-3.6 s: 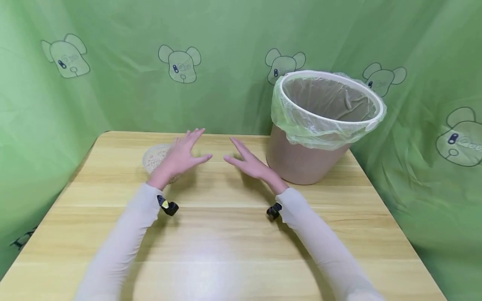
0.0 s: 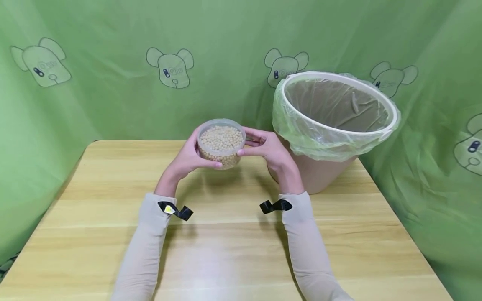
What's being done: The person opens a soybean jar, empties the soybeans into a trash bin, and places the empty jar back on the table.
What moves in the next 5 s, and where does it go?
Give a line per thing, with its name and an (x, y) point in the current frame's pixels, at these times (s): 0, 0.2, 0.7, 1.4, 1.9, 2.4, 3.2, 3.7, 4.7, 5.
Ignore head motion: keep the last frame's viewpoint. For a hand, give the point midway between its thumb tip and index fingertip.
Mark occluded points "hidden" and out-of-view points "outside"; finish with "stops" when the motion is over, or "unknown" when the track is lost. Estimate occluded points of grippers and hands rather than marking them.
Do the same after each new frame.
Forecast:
clear round plastic jar: (221, 145) (220, 145) (218, 139) (219, 145) (218, 150) (219, 150) (217, 144) (216, 155) (190, 138) (182, 135)
translucent round plastic lid: (221, 137) (220, 136) (218, 134) (220, 139) (220, 144) (222, 143) (220, 139) (221, 145) (235, 132) (237, 136)
yellow soybeans: (221, 141) (219, 141) (217, 137) (217, 142) (216, 147) (218, 146) (215, 142) (214, 151) (189, 137) (179, 134)
left hand: (228, 143) (227, 143) (226, 140) (228, 144) (227, 148) (230, 148) (230, 144) (228, 151) (200, 136) (192, 133)
right hand: (251, 141) (249, 140) (239, 137) (237, 139) (239, 141) (233, 140) (234, 137) (234, 145) (248, 134) (250, 138)

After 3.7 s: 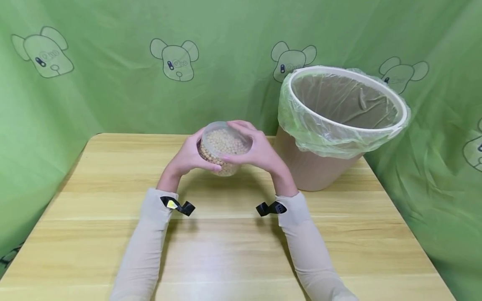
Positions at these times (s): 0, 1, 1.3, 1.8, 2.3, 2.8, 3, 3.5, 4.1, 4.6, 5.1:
clear round plastic jar: (221, 150) (196, 132) (188, 129) (188, 128) (191, 129) stops
translucent round plastic lid: (227, 140) (241, 127) (242, 132) (244, 157) (246, 172) stops
yellow soybeans: (221, 147) (196, 130) (188, 126) (188, 126) (191, 127) stops
left hand: (232, 147) (205, 131) (196, 128) (198, 128) (201, 129) stops
right hand: (239, 140) (253, 129) (255, 134) (256, 156) (259, 168) (258, 173) (257, 174) unknown

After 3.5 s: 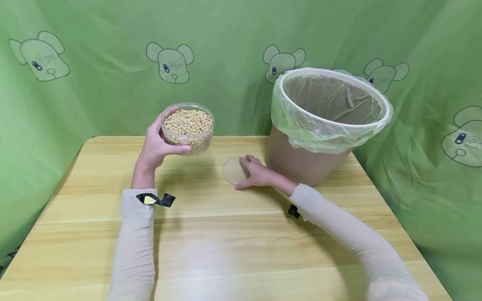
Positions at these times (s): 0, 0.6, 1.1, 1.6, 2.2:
clear round plastic jar: (188, 129) (187, 129) (187, 129) (190, 129) (198, 124)
yellow soybeans: (188, 127) (187, 127) (187, 128) (190, 127) (198, 122)

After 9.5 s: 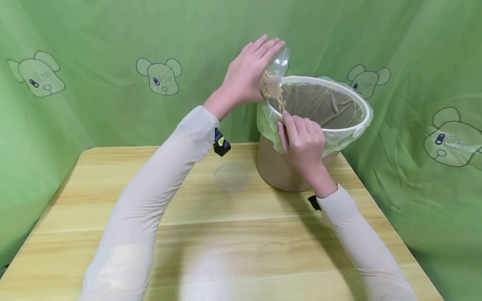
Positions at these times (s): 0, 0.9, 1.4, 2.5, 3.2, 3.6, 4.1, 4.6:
clear round plastic jar: (271, 74) (273, 75) (276, 76) (281, 79) (283, 79) (285, 79) (286, 74) (286, 73)
yellow soybeans: (271, 87) (272, 88) (274, 92) (276, 96) hidden hidden hidden hidden
left hand: (287, 73) (291, 75) (290, 73) (291, 67) (294, 69) (296, 68) (295, 64) (295, 63)

